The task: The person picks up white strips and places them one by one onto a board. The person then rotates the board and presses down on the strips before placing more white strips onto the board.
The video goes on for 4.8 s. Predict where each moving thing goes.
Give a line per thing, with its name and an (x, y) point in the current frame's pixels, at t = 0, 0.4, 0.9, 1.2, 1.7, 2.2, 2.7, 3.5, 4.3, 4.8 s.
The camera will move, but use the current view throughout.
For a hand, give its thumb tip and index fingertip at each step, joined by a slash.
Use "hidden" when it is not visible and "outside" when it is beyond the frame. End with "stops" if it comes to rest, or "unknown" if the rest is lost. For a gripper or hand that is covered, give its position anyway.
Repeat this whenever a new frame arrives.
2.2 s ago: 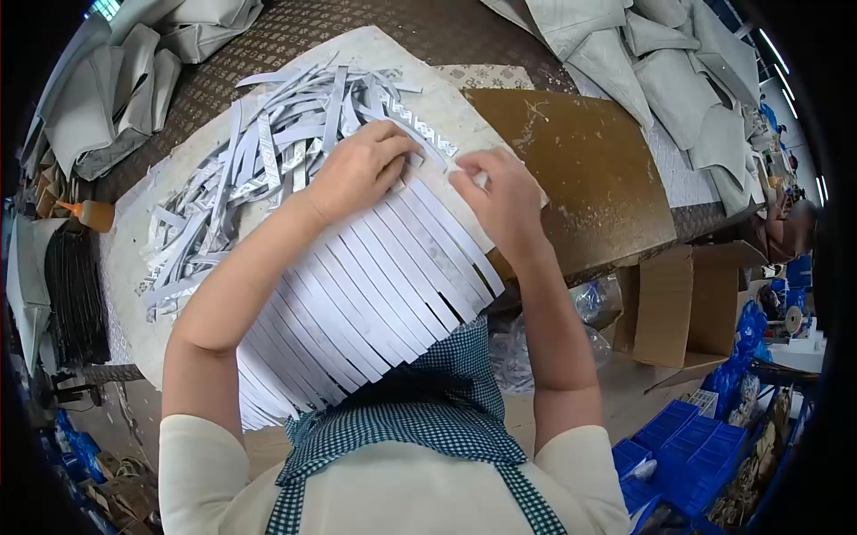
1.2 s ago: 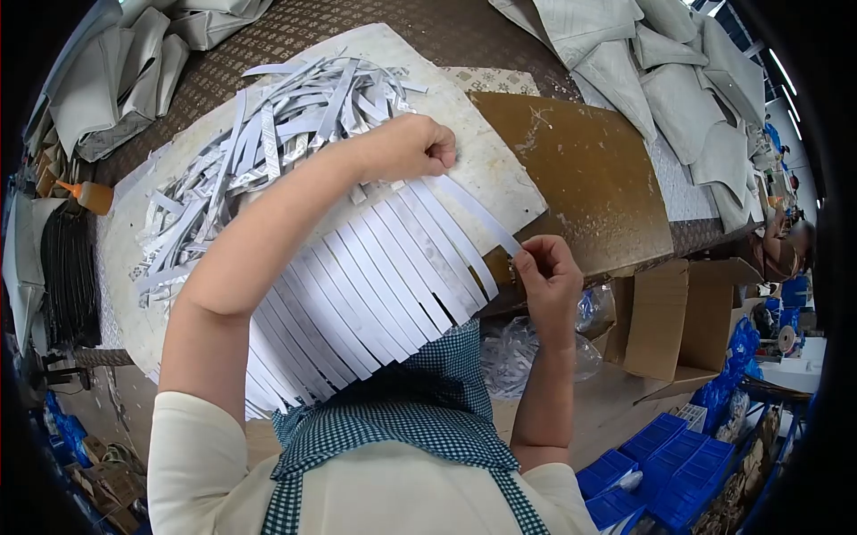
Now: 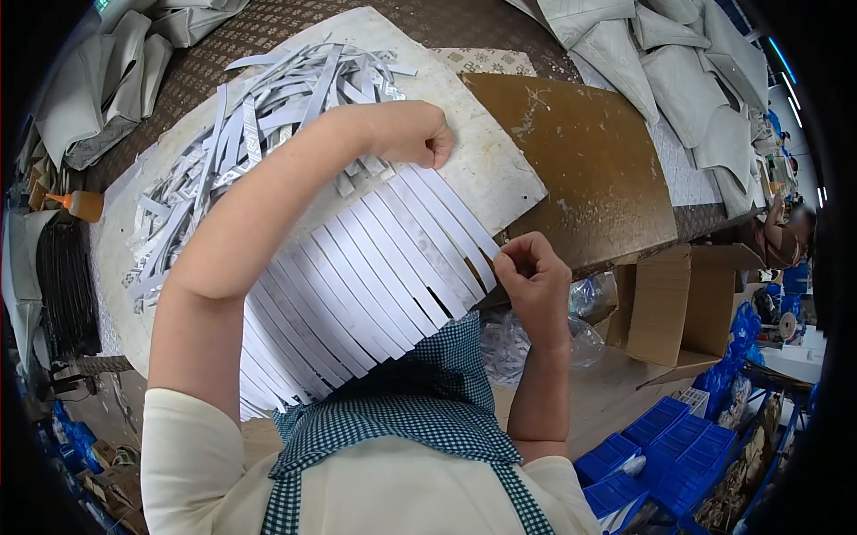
white strip: (459, 210) (468, 219) (468, 236) (470, 223) stops
white strip: hidden hidden (394, 140) (393, 138) (390, 136) (474, 173) (483, 206) (483, 215) (488, 226) (483, 213)
white strip: hidden (403, 102) (403, 102) (403, 102) (403, 102) (403, 102) (403, 102) (403, 102) (408, 104) (428, 122)
left hand: (429, 165)/(430, 167) (424, 173)/(439, 169) (419, 236)/(457, 216) (400, 203)/(421, 192) (369, 140)/(389, 115) (417, 146)/(422, 139) (435, 154)/(431, 149) (442, 159)/(455, 154) (427, 222)/(463, 199) (398, 121)/(431, 91)
right hand: (502, 257)/(507, 257) (500, 260)/(506, 260) (476, 178)/(478, 178) (416, 141)/(423, 138) (405, 132)/(413, 129) (523, 200)/(526, 196) (533, 252)/(534, 246) (521, 261)/(521, 250) (437, 140)/(445, 129) (457, 131)/(460, 131)

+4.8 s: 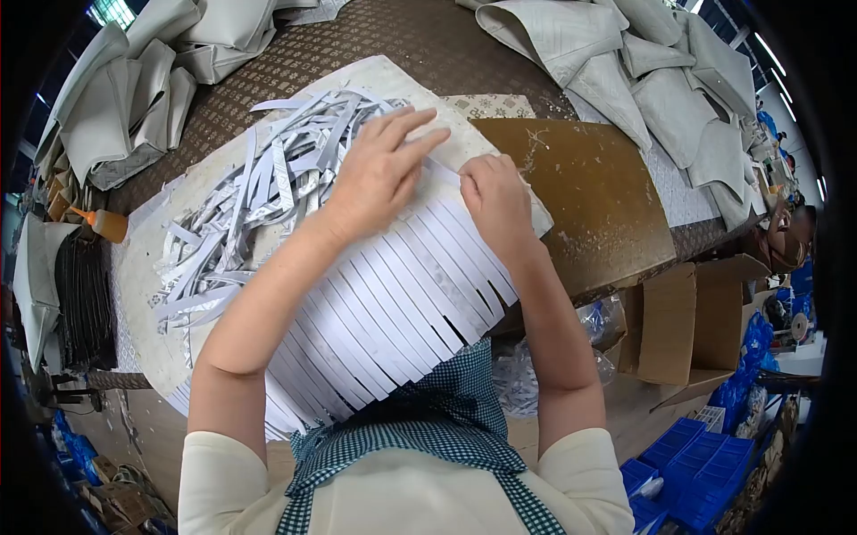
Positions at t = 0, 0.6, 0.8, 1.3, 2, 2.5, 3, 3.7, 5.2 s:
white strip: (442, 169) (504, 227) (503, 232) (498, 232) (506, 246) (504, 241) stops
white strip: hidden hidden hidden hidden hidden hidden (441, 146) (505, 217) (511, 243)
left hand: (415, 167)/(443, 141) (459, 188)/(460, 185) (458, 191)/(458, 189) (455, 191)/(454, 188) (460, 229)/(495, 224) (458, 254)/(484, 242) (421, 151)/(454, 124) (470, 177)/(465, 175) (481, 274)/(495, 224)
right hand: (466, 175)/(469, 175) (542, 267)/(545, 264) (536, 272)/(538, 269) (532, 273)/(535, 270) (529, 274)/(532, 273) (425, 180)/(434, 178) (451, 172)/(452, 172) (537, 247)/(538, 240) (514, 197)/(515, 191)

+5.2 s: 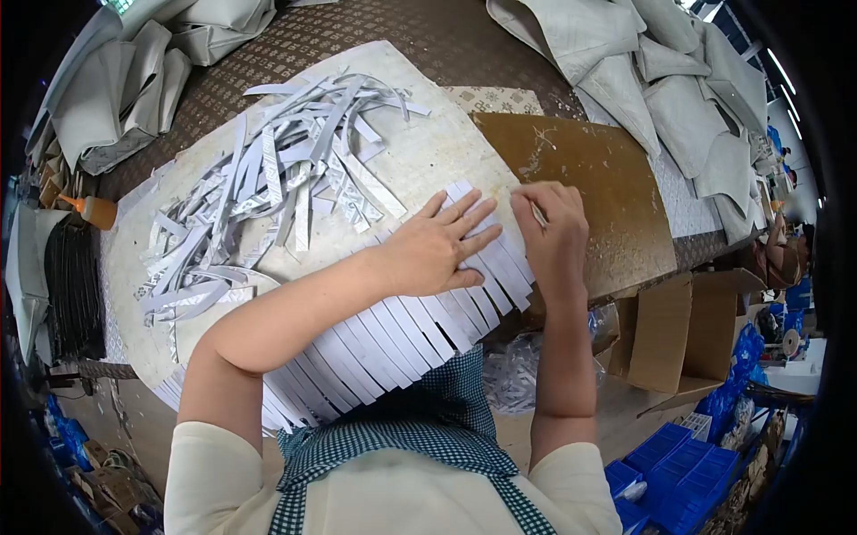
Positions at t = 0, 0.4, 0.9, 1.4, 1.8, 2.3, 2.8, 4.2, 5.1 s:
white strip: (407, 104) (384, 95) (454, 137) (515, 210) (506, 215) (507, 225) (521, 239) (509, 228) (509, 228)
white strip: hidden hidden hidden hidden hidden hidden hidden (528, 193) (530, 169)
left hand: (478, 279)/(496, 227) (476, 282)/(486, 235) (406, 108)/(428, 122) (485, 169)/(481, 169) (475, 174)/(470, 171) (470, 172)/(467, 171) (475, 238)/(505, 220) (491, 160)/(491, 156) (463, 131)/(456, 145)
right hand: (518, 200)/(520, 195) (396, 105)/(406, 98) (510, 172)/(505, 149) (554, 245)/(559, 245) (541, 249)/(546, 248) (537, 251)/(543, 251) (556, 227)/(556, 228) (563, 224)/(559, 217) (533, 236)/(537, 232)

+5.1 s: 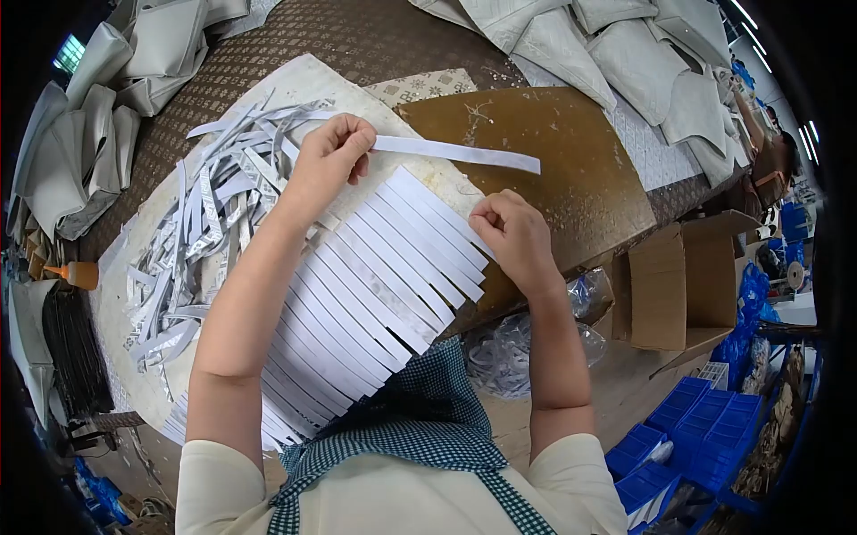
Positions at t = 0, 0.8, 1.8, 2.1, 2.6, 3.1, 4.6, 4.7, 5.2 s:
white strip: (454, 151) (413, 158) (460, 164) (443, 163) (431, 155) (488, 190) (465, 217) (464, 215) (452, 211)
left hand: (374, 129)/(372, 144) (328, 152)/(332, 162) (400, 121)/(397, 135) (380, 126)/(380, 138) (356, 129)/(359, 139) (429, 144)/(423, 158) (436, 245)/(465, 216) (459, 266)/(472, 220) (459, 272)/(472, 224)
right hand: (477, 220)/(480, 214) (488, 211)/(489, 208) (500, 222)/(508, 212) (493, 217)/(500, 219) (549, 251)/(549, 256) (559, 231)/(560, 210) (499, 225)/(504, 222) (489, 200)/(494, 196) (471, 173)/(476, 174)

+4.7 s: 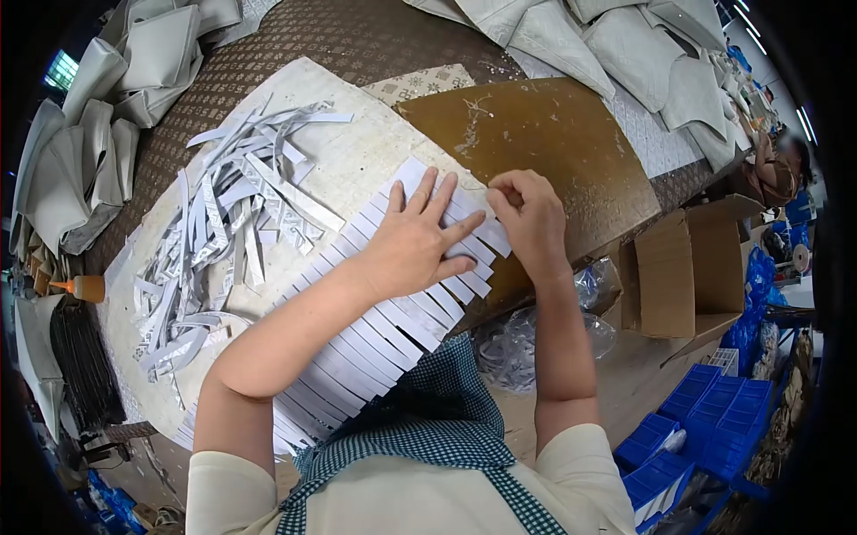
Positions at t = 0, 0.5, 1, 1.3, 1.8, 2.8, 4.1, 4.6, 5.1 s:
white strip: hidden hidden (272, 129) (278, 131) (363, 153) (475, 194) (478, 204) (478, 206) (471, 208)
left hand: (466, 262)/(477, 215) (466, 267)/(477, 218) (294, 161)/(285, 162) (286, 157)/(276, 151) (335, 166)/(339, 161) (438, 159)/(429, 157) (434, 161)/(425, 157) (436, 164)/(434, 157) (464, 264)/(467, 202)
right hand: (493, 194)/(497, 190) (473, 167)/(479, 169) (536, 188)/(530, 197) (555, 309)/(556, 317) (533, 262)/(530, 240) (519, 218)/(523, 218) (515, 227)/(521, 228) (514, 226)/(521, 228) (495, 241)/(488, 226)

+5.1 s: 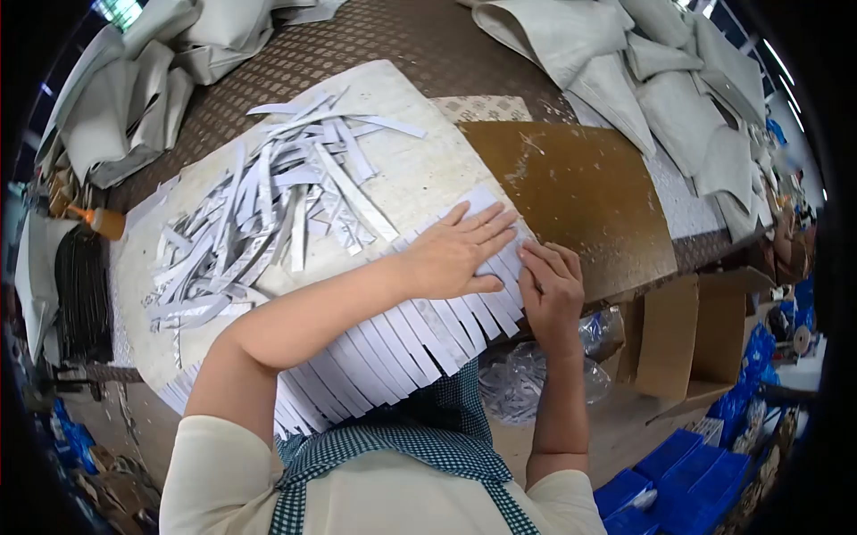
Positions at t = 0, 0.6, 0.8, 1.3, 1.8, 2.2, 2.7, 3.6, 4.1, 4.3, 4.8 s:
off-white work board: (335, 263) (293, 278) (294, 267) (329, 253) (370, 187) (362, 196) (360, 204) (339, 167) stops
left hand: (496, 286)/(509, 229) (197, 413)/(213, 435) (241, 454)/(263, 471) (229, 419)/(239, 420) (196, 271)/(205, 269) (161, 283)/(144, 276) (216, 187)/(188, 185) (187, 286)/(172, 255) (137, 268)/(135, 259) (138, 265)/(134, 256) (141, 263)/(142, 257)
right hand: (528, 270)/(525, 255) (444, 185)/(441, 139) (443, 194)/(439, 152) (540, 232)/(549, 194) (560, 251)/(585, 224) (518, 277)/(547, 241) (498, 280)/(533, 224) (219, 287)/(201, 225) (178, 229)/(173, 189) unknown

